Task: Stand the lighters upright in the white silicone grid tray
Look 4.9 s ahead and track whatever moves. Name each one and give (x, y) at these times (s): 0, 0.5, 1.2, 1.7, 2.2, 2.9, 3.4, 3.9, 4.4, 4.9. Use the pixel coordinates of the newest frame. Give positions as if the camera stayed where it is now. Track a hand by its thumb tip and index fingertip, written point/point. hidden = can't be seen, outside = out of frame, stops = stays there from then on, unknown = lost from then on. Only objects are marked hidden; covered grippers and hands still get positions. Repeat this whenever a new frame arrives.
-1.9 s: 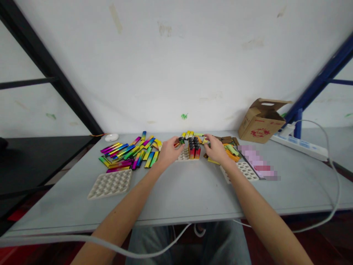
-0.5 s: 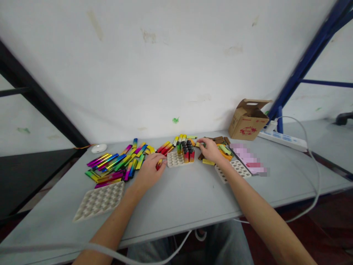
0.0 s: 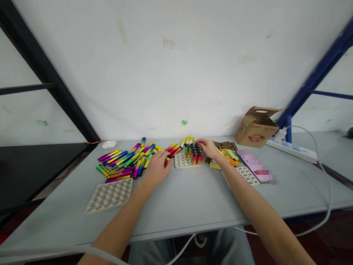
red and gold lighter: (171, 147) (171, 147) (175, 146) (177, 145) (178, 141) (185, 151) (204, 144) (219, 138) (218, 137) (217, 143)
left hand: (170, 160)/(171, 155) (176, 149)/(173, 150) (174, 150)/(174, 144) (175, 150)/(173, 152) (173, 145)/(174, 142) (175, 145)/(181, 142) (168, 142)/(175, 146) (172, 146)/(178, 150) (183, 162)/(184, 160) (184, 162)/(185, 162)
right hand: (201, 144)/(195, 143) (203, 145)/(198, 144) (215, 137)/(211, 137) (215, 138)/(211, 137) (216, 136)/(212, 135) (191, 155)/(184, 150) unknown

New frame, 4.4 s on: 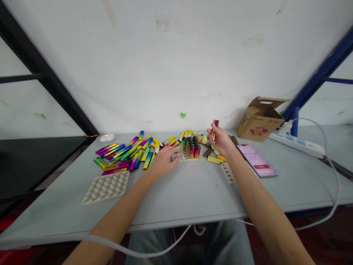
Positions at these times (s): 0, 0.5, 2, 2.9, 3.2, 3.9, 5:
red and gold lighter: (215, 130) (213, 136) (209, 138) (206, 140) (216, 146) (214, 148) (212, 150)
right hand: (212, 122)/(213, 127) (213, 124)/(216, 140) (208, 128)/(211, 141) (204, 133)/(205, 143) (216, 138)/(215, 151) (215, 144)/(214, 155) (213, 145)/(210, 156)

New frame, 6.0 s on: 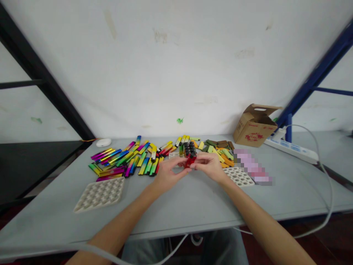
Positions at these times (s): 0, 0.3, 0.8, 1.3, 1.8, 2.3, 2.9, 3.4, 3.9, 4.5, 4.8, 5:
red and gold lighter: (189, 161) (175, 151) (177, 150) (181, 152) (181, 156) (181, 158) stops
silver and gold lighter: (187, 138) (187, 138) (187, 138) (187, 138) (187, 138) (187, 138) (187, 138) (187, 140) (190, 139) (197, 131) (211, 133) (202, 142)
left hand: (191, 169)/(190, 162) (180, 156)/(178, 151) (179, 153)/(179, 151) (181, 154)/(182, 152) (181, 158)/(181, 158) (182, 161)/(179, 164) (180, 164)/(180, 161) (175, 153)/(177, 157) (172, 150)/(176, 154) stops
right hand: (190, 167)/(192, 166) (199, 150)/(195, 155) (206, 145)/(201, 152) (204, 146)/(201, 152) (205, 146)/(201, 152) (203, 147)/(201, 153) (201, 141)/(196, 141) (191, 146)/(185, 144) (193, 148)/(188, 146) (199, 135)/(197, 134) (205, 134)/(206, 135) (200, 142)/(199, 145)

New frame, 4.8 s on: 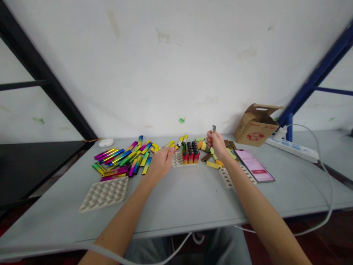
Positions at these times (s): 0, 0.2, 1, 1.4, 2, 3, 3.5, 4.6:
silver and gold lighter: (213, 132) (205, 141) (212, 143) (212, 144) (213, 144) (209, 146) (211, 145) (174, 142)
left hand: (173, 148)/(177, 152) (174, 149)/(177, 153) (175, 151)/(179, 155) (175, 151)/(179, 155) (175, 150)/(179, 155) (175, 151)/(179, 156) (175, 151)/(178, 155) (176, 148)/(175, 144)
right hand: (207, 134)/(208, 135) (203, 142)/(201, 144) (209, 137)/(207, 139) (213, 134)/(212, 148) (211, 138)/(213, 148) (207, 140)/(209, 151) (211, 138)/(205, 143) (203, 142)/(200, 140)

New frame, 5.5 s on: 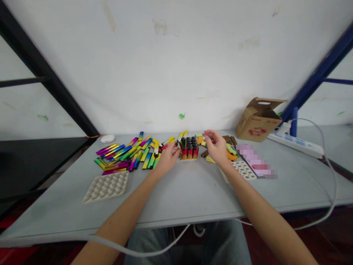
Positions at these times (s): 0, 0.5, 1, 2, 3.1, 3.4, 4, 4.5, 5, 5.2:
silver and gold lighter: (185, 134) (185, 134) (185, 134) (185, 134) (185, 134) (185, 134) (185, 137) (190, 136) (189, 132) (206, 129)
left hand: (180, 150)/(180, 150) (181, 153)/(184, 153) (180, 149)/(185, 147) (179, 157)/(180, 150) (177, 166)/(178, 153) stops
right hand: (205, 137)/(204, 133) (206, 137)/(205, 133) (206, 137)/(203, 135) (201, 150)/(194, 142) (203, 144)/(196, 141) (198, 138)/(189, 134) (193, 142)/(184, 138) (195, 142)/(191, 140) (196, 136)/(193, 135) (203, 134)/(202, 131)

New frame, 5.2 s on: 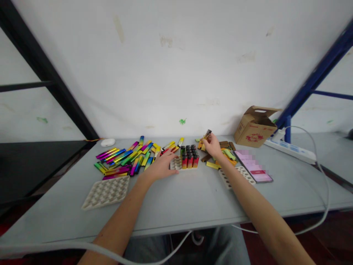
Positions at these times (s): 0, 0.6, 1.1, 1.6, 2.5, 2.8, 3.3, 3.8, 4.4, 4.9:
silver and gold lighter: (207, 135) (212, 140) (208, 143) (205, 145) (208, 144) (208, 144) (206, 145) (206, 145) (210, 144) (204, 142)
left hand: (178, 172)/(179, 159) (177, 172)/(178, 158) (178, 171)/(178, 157) (178, 169)/(178, 157) (178, 169)/(179, 157) (178, 169)/(179, 158) (178, 169)/(179, 158) (178, 169)/(179, 158) (178, 169)/(179, 158) (179, 154)/(180, 148)
right hand: (203, 139)/(202, 137) (211, 132)/(207, 142) (208, 138)/(209, 148) (204, 140)/(206, 149) (207, 140)/(208, 149) (207, 140)/(208, 148) (204, 142)/(206, 150) (204, 143)/(206, 150) (211, 138)/(208, 146) (202, 145)/(201, 141)

